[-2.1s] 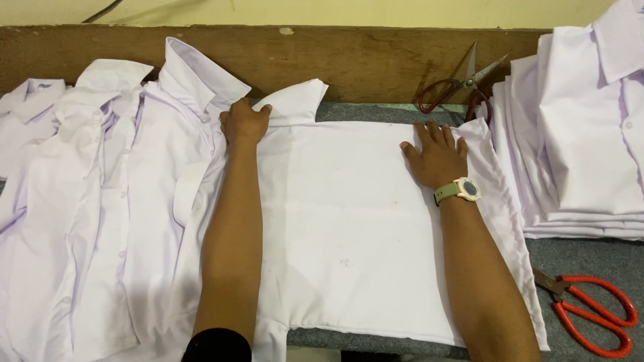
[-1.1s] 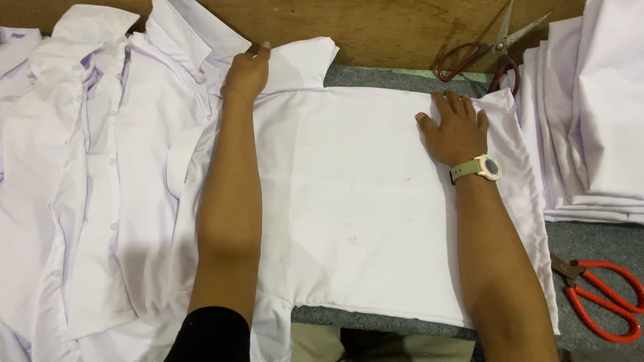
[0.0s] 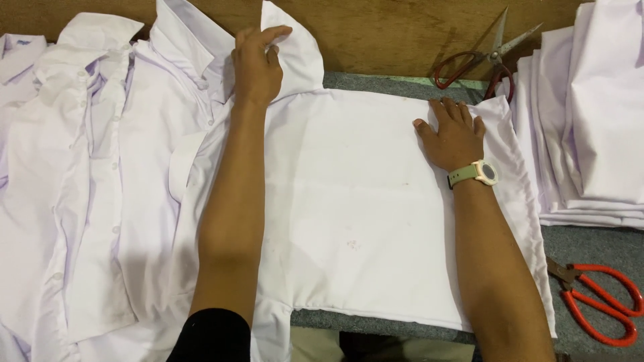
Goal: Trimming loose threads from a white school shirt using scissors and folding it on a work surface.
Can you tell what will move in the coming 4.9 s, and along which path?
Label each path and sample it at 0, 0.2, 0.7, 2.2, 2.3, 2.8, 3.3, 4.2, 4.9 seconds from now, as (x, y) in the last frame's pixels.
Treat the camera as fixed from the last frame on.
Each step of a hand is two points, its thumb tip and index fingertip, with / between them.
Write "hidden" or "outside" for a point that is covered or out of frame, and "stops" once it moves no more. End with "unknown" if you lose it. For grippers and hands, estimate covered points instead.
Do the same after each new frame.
left hand: (270, 52)/(289, 31) (278, 56)/(260, 8) (264, 50)/(253, 47) (297, 72)/(284, 53) (310, 77)/(299, 54) (179, 305)/(164, 309) (161, 339)/(161, 357) (156, 203)/(192, 196) (216, 209)/(209, 168)
right hand: (420, 122)/(431, 102) (421, 121)/(431, 102) (421, 121)/(432, 101) (446, 113)/(450, 95) (441, 105)/(443, 87) (467, 307)/(462, 267) (496, 339)/(483, 321) (520, 278)/(505, 262) (494, 246)/(504, 240)

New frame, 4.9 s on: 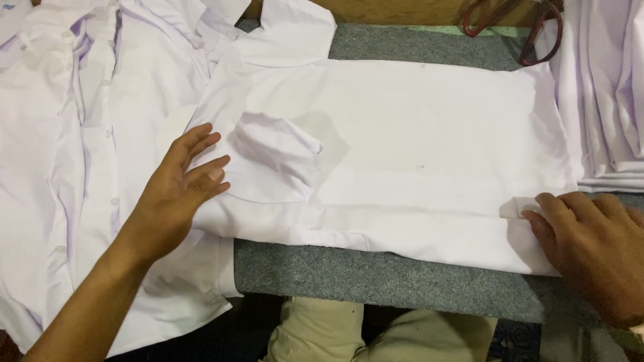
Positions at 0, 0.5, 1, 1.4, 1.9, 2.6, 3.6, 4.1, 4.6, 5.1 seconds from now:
left hand: (219, 173)/(209, 128) (276, 226)/(261, 174) (307, 258)/(291, 199) (324, 289)/(317, 232) (327, 297)/(323, 240) (261, 216)/(252, 175) (299, 152)/(300, 113) (303, 193)/(303, 150) (281, 193)/(278, 150) (271, 194)/(273, 156)
right hand: (528, 211)/(540, 204) (474, 262)/(478, 210) (474, 261)/(481, 206) (333, 163)/(334, 140) (321, 147)/(327, 141) (285, 281)/(262, 230) (285, 282)/(266, 221) (359, 283)/(347, 217) (483, 273)/(486, 213) (506, 275)/(520, 216)

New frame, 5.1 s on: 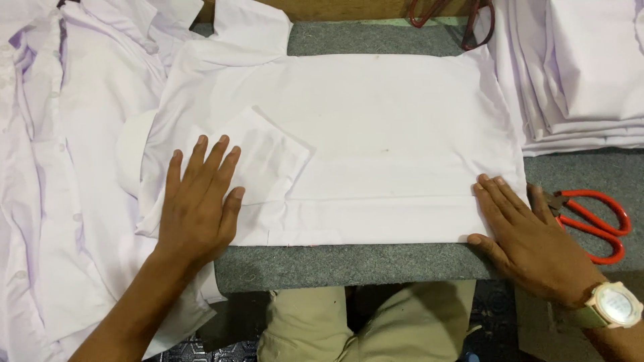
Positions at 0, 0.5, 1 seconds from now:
left hand: (240, 191)/(239, 154) (315, 254)/(317, 197) (232, 249)/(209, 193)
right hand: (470, 241)/(474, 186) (443, 250)/(439, 196) (480, 257)/(487, 203)

